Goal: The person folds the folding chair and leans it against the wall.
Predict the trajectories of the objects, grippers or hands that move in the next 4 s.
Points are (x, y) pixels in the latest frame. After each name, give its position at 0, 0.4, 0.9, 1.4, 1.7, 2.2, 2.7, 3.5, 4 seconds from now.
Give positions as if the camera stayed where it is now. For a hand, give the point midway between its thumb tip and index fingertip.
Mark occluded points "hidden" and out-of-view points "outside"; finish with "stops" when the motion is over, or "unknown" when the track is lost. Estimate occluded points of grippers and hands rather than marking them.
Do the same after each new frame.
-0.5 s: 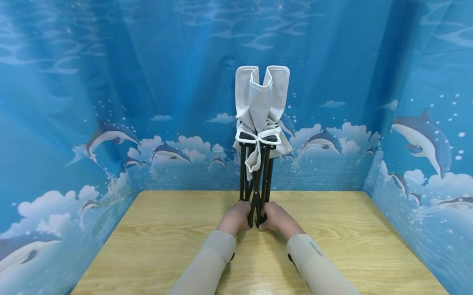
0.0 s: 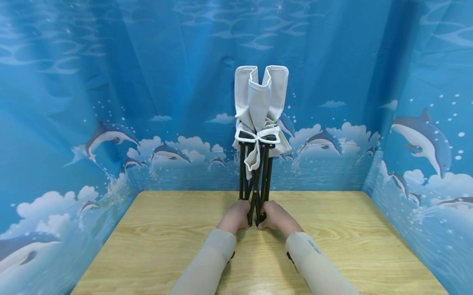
left hand: (247, 223) (247, 221) (247, 221) (247, 221) (247, 221) (248, 221) (247, 221) (246, 222) (250, 210)
right hand: (258, 225) (259, 225) (258, 224) (258, 223) (258, 223) (258, 223) (258, 223) (256, 220) (257, 211)

